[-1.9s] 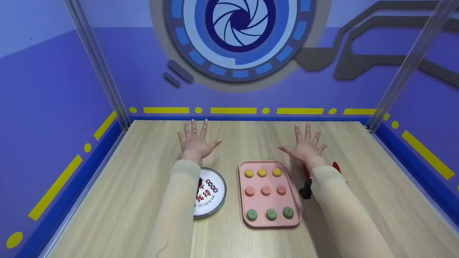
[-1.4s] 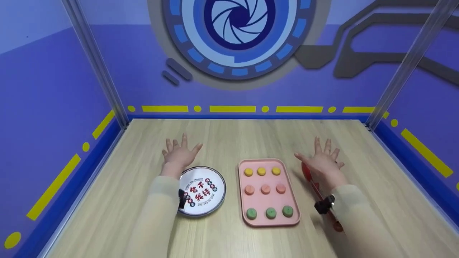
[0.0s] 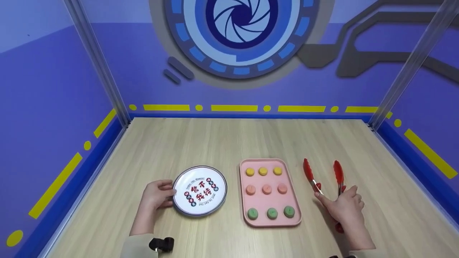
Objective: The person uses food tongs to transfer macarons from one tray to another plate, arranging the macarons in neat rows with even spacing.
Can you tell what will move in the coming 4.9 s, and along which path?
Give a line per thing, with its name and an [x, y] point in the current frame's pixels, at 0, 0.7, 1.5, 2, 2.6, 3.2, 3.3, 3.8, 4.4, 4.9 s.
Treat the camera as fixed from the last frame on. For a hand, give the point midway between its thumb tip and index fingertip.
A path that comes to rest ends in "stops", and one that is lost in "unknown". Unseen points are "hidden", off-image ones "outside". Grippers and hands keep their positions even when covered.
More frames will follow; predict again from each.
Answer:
red food tongs: [329, 191] [329, 191] [335, 190] [327, 185] [295, 177] [280, 173] [279, 172] [276, 171] [276, 170] [264, 169]
yellow macaron: [250, 172] [250, 172] [250, 172] [250, 172] [250, 172] [250, 172] [250, 172] [250, 171] [248, 168] [236, 167]
right hand: [338, 192] [332, 197] [338, 193] [324, 193] [298, 183] [285, 178] [285, 177] [282, 176] [282, 174] [269, 173]

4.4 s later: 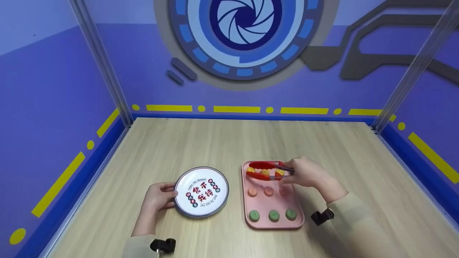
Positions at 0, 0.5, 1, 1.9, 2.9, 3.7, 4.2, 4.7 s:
red food tongs: [278, 172] [266, 170] [243, 174] [215, 181] [215, 180] [236, 176] [255, 174] [276, 174]
yellow macaron: [250, 170] [238, 168] [215, 174] [188, 182] stops
right hand: [284, 176] [271, 175] [248, 180] [220, 183] [221, 184] [243, 185] [258, 181] [281, 181]

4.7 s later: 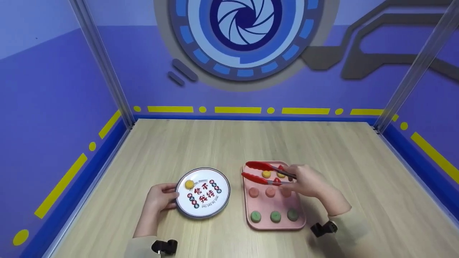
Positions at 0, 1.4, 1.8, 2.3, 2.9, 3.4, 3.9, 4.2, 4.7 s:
red food tongs: [277, 175] [293, 178] [293, 178] [293, 177] [285, 174] [269, 172] [251, 174] [242, 175] [229, 178]
yellow macaron: [266, 173] [266, 173] [266, 173] [265, 173] [255, 171] [240, 171] [222, 174] [214, 175] [202, 179]
right hand: [282, 181] [298, 186] [298, 187] [299, 186] [289, 181] [272, 180] [255, 182] [247, 181] [234, 182]

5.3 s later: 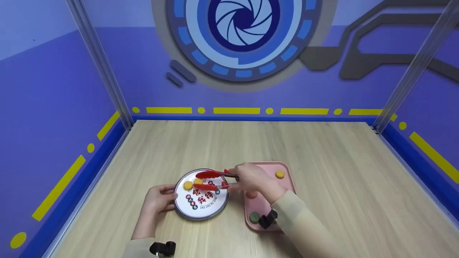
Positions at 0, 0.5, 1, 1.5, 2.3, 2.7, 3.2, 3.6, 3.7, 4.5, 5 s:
red food tongs: [224, 180] [225, 180] [229, 179] [243, 177] [279, 175] [293, 177] [307, 177] [307, 178] [307, 178] [306, 177] [303, 176]
right hand: [230, 183] [231, 183] [236, 183] [249, 183] [284, 182] [298, 185] [310, 185] [312, 186] [312, 186] [311, 187] [307, 185]

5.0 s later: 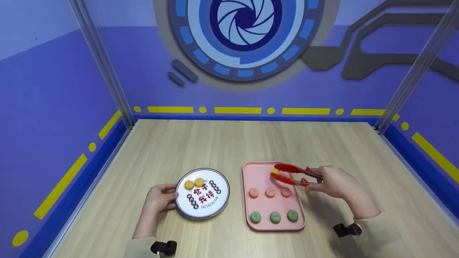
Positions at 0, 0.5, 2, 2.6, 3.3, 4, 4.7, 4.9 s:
red food tongs: [304, 176] [293, 174] [244, 176] [237, 177] [238, 177] [254, 178] [280, 188] [285, 191]
yellow macaron: [275, 171] [264, 171] [216, 176] [210, 179] stops
right hand: [308, 186] [297, 183] [249, 181] [243, 183] [244, 183] [259, 189] [286, 193] [291, 197]

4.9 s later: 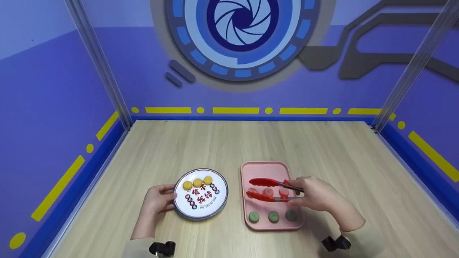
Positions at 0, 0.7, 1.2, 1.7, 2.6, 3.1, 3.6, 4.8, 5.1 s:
red food tongs: [283, 190] [284, 193] [283, 193] [283, 191] [266, 188] [246, 187] [226, 190] [216, 190] [216, 190]
pink macaron: [252, 191] [252, 191] [252, 192] [250, 190] [233, 189] [214, 188] [195, 193] [188, 194] [187, 194]
right hand: [289, 196] [290, 199] [290, 198] [290, 196] [272, 196] [253, 195] [233, 195] [223, 194] [223, 193]

